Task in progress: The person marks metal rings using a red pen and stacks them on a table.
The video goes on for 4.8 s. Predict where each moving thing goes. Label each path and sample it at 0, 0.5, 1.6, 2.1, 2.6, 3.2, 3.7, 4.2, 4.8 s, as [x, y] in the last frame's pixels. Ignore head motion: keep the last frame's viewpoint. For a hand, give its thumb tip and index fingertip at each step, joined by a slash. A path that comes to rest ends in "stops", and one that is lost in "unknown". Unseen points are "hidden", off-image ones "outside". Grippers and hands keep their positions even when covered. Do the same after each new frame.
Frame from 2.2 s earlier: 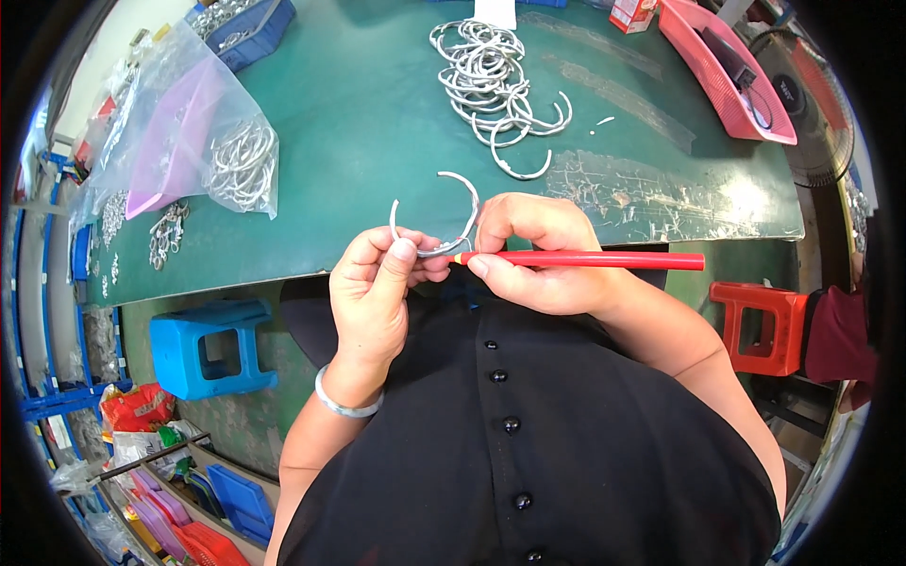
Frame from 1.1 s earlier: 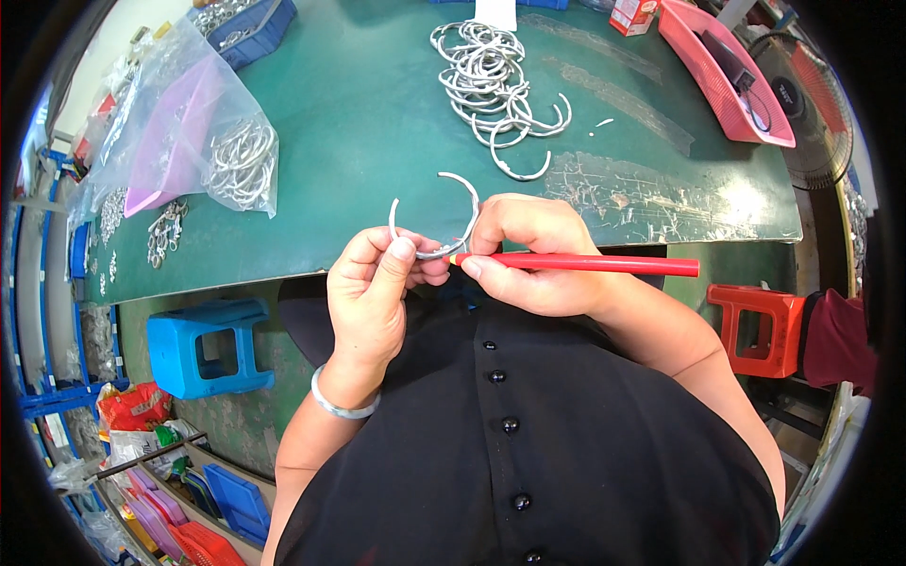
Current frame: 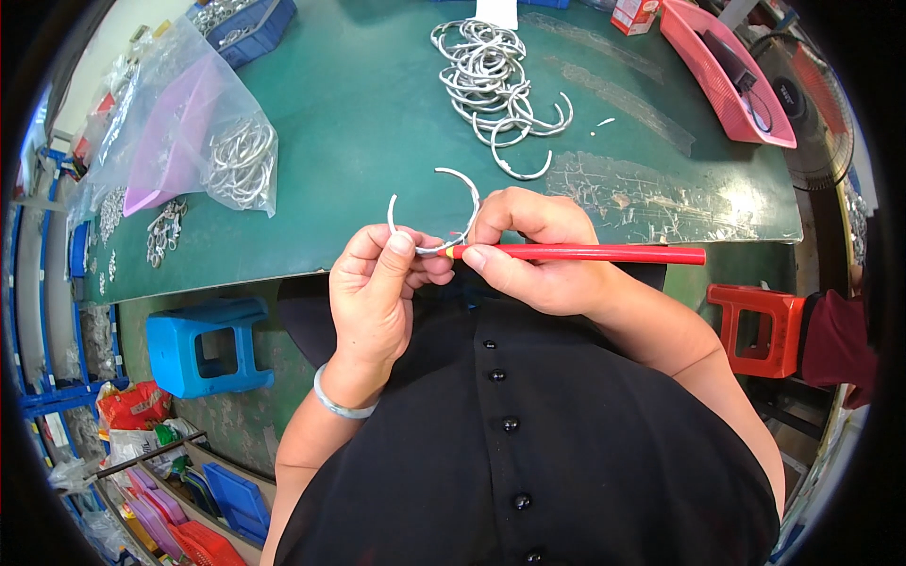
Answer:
red marking pen: [573, 253] [571, 254] [571, 209] [574, 207] [572, 196] [572, 202] [572, 208] [585, 206] [598, 205]
open silver metal ring: [433, 212] [434, 213] [432, 214] [434, 208] [437, 210] [438, 217] [375, 208] hidden hidden
left hand: [398, 234]/[415, 237] [398, 233]/[414, 240] [397, 238]/[412, 239] [397, 233]/[412, 233] [395, 229]/[420, 241] [397, 234]/[423, 243] [354, 223]/[374, 227] [80, 101]/[77, 103] [104, 106]/[176, 57]
right hand: [475, 255]/[486, 248] [476, 254]/[487, 247] [487, 193]/[479, 170] [487, 194]/[480, 172] [485, 188]/[479, 169] [489, 194]/[480, 177] [493, 196]/[484, 179] [513, 189]/[506, 175] [526, 182]/[519, 169]

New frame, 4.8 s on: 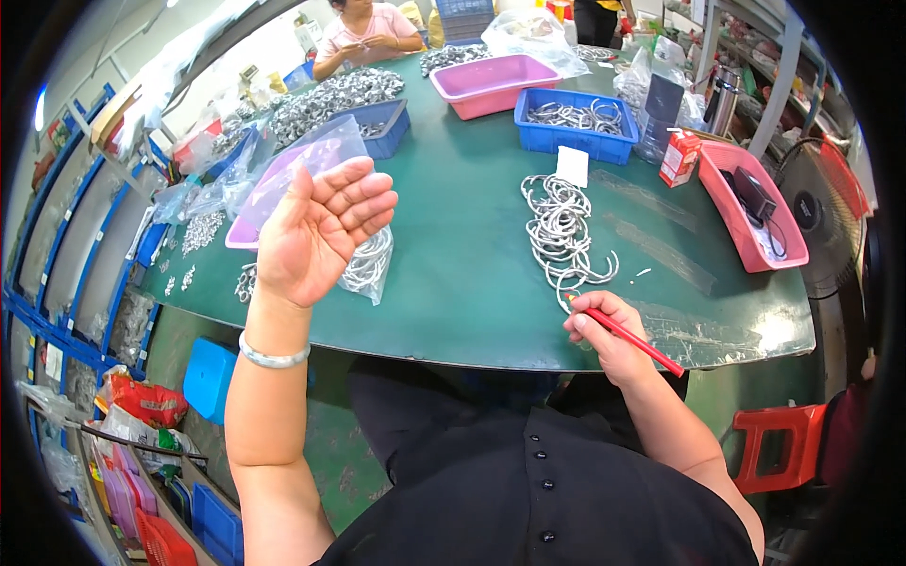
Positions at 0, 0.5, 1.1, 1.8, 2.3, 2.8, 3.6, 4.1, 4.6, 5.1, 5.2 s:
red marking pen: [627, 337] [635, 318] [586, 354] [571, 366] [582, 366] [589, 363] [556, 392] [551, 393] [566, 373] [572, 372] [576, 374]
open silver metal ring: hidden [576, 293] [576, 297] [531, 328] [526, 328] [525, 328] [512, 343] [511, 343] [522, 341] stops
left hand: [295, 166]/[365, 164] [455, 289]/[461, 294] [482, 316]/[490, 318] [501, 335]/[514, 337] [498, 341]/[513, 337] [488, 334]/[508, 329] [493, 339]/[512, 331] [494, 341]/[514, 330] [489, 345]/[498, 329] [508, 354]/[512, 336] [505, 353]/[508, 336]
right hand: [578, 318]/[574, 307] [605, 292]/[608, 275] [578, 323]/[572, 310] [564, 346]/[559, 337] [564, 330]/[570, 308] [561, 326]/[565, 307] [537, 360]/[544, 333] [536, 361]/[539, 333] [555, 340]/[557, 321] stops

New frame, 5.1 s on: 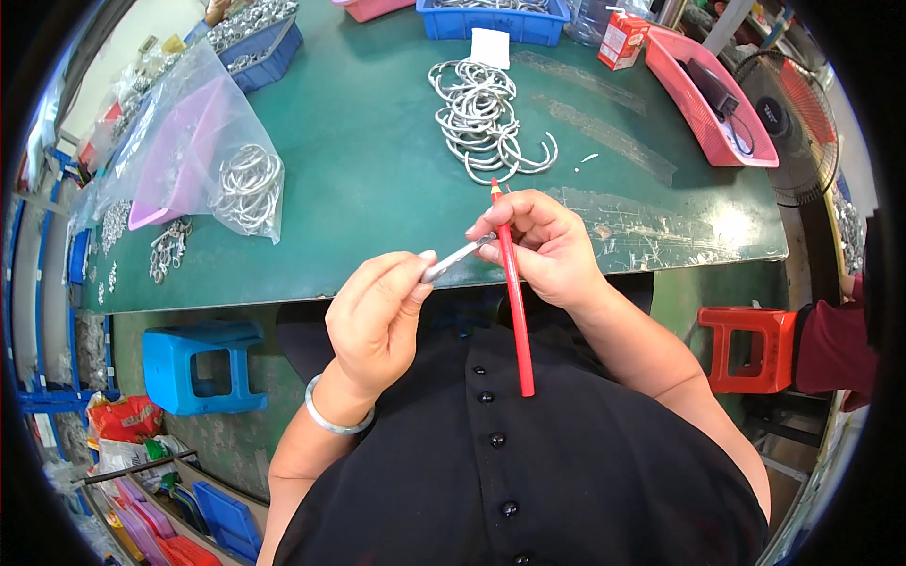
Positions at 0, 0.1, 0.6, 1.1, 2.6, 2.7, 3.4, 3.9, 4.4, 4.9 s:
red marking pen: [514, 289] [520, 291] [536, 266] [533, 276] [546, 221] [547, 220] [537, 228] [539, 230] [563, 224] [557, 248]
open silver metal ring: [453, 259] [451, 254] [443, 242] [443, 250] [461, 261] [462, 261] [461, 264] [461, 265] [456, 254] [446, 249]
left hand: [425, 278]/[425, 255] [421, 277]/[421, 255] [412, 262]/[423, 245] [428, 271]/[442, 260] [445, 277]/[458, 283] [445, 278]/[458, 284] [446, 278]/[460, 285] [448, 280]/[461, 285] [437, 273]/[451, 280] [427, 269]/[444, 268]
right hand: [490, 246]/[491, 222] [488, 247]/[490, 221] [484, 235]/[486, 216] [485, 238]/[483, 221] [468, 247]/[466, 242] [470, 244]/[467, 240] [457, 256]/[456, 251] [459, 257]/[460, 251] [492, 221]/[479, 205] [484, 234]/[479, 214]

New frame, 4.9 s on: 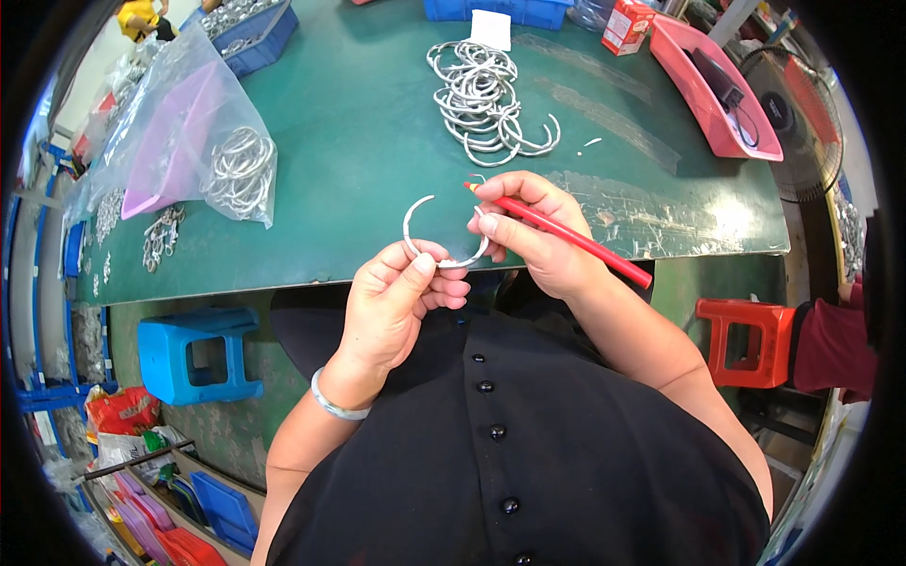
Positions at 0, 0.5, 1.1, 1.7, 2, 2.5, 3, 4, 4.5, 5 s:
red marking pen: [561, 232] [559, 219] [581, 232] [580, 237] [580, 242] [585, 239] [583, 240] [564, 228] [563, 228] [566, 238]
open silver metal ring: [444, 232] [445, 231] [440, 241] [442, 245] [443, 245] [442, 243] [441, 244] [443, 238] [444, 238] [133, 101]
left hand: [425, 252]/[442, 252] [429, 261]/[444, 246] [432, 270]/[436, 265] [437, 273]/[442, 271] [438, 274]/[443, 272] [436, 272]/[440, 268] [437, 272]/[441, 267] [412, 268]/[438, 247] [418, 274]/[439, 246] [133, 139]/[139, 125]
right hand: [485, 217]/[480, 195] [486, 212]/[482, 197] [508, 239]/[493, 237] [485, 255]/[496, 260] [481, 258]/[496, 260] [485, 260]/[500, 261] [481, 260]/[495, 262] [487, 224]/[484, 202] [488, 226]/[486, 204] [503, 217]/[494, 197]

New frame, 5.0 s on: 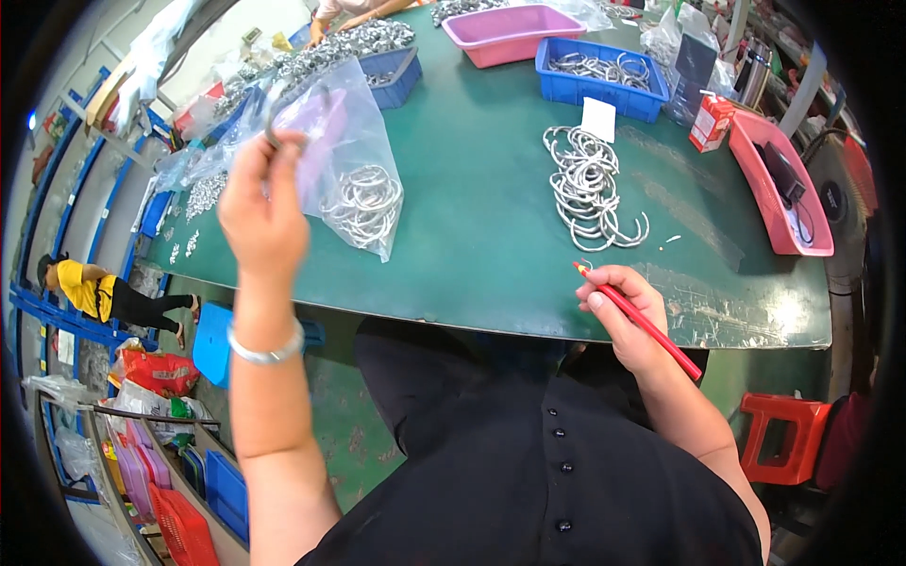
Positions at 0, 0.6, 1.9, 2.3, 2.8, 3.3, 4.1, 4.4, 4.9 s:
red marking pen: [640, 320] [667, 276] [655, 244] [661, 231] [685, 200] [678, 206] [627, 297] [633, 284] [623, 314]
open silver metal ring: [626, 226] hidden [629, 199] [628, 195] [630, 184] [629, 195] [554, 296] [543, 271] [536, 273]
open silver metal ring: hidden hidden hidden [623, 214] [633, 241] stops
left hand: [293, 148]/[301, 137] [332, 147]/[336, 119] [496, 314]/[503, 306] [495, 314]/[503, 307] [496, 314]/[503, 306] [498, 314]/[503, 307] [539, 306]/[549, 294] [514, 281]/[525, 278] [512, 298]/[527, 291]
right hand: [594, 295]/[589, 277] [634, 239]/[631, 222] [638, 218]/[635, 206] [640, 199]/[638, 190] [642, 186]/[645, 178] [648, 194]/[645, 183] [575, 294]/[570, 275] [594, 246]/[597, 237] [576, 283]/[581, 267]

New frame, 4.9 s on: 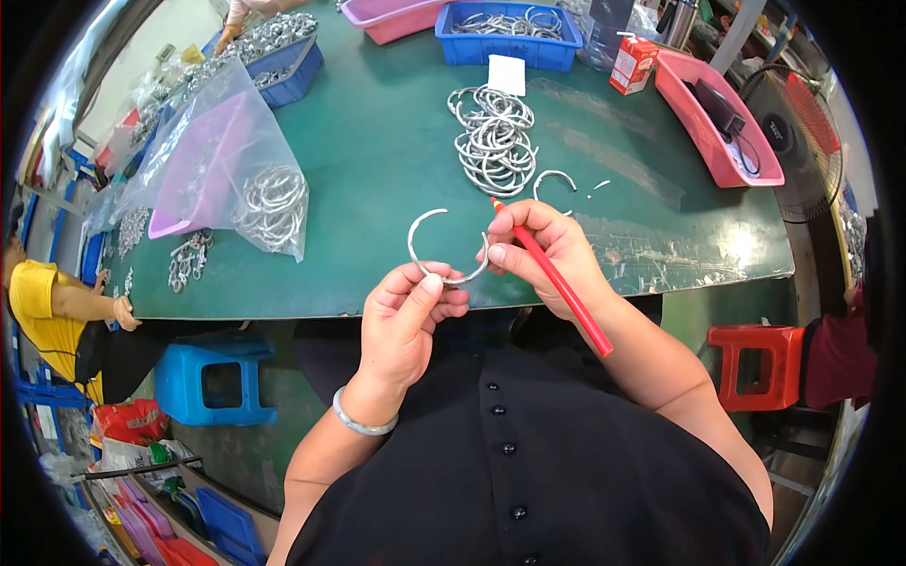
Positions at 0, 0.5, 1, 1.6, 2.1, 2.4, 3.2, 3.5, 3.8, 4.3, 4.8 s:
red marking pen: [553, 276] [556, 276] [556, 275] [547, 291] [520, 327] [519, 326] [588, 290] [583, 270] [580, 277] stops
open silver metal ring: [449, 248] [450, 260] [451, 262] [451, 262] [436, 289] [436, 287] [440, 265] [450, 271] stops
left hand: [429, 278]/[444, 268] [442, 293]/[455, 282] [441, 293]/[456, 286] [418, 280]/[438, 270] [430, 287]/[452, 278] [430, 287]/[450, 279] [424, 286]/[432, 288] [428, 289]/[436, 292] stops
right hand: [495, 251]/[498, 232] [497, 250]/[499, 232] [495, 252]/[496, 234] [493, 264]/[494, 241] [472, 315]/[474, 290] [471, 315]/[475, 288] [513, 285]/[507, 265] [498, 294]/[503, 288] [492, 294]/[502, 295] stops

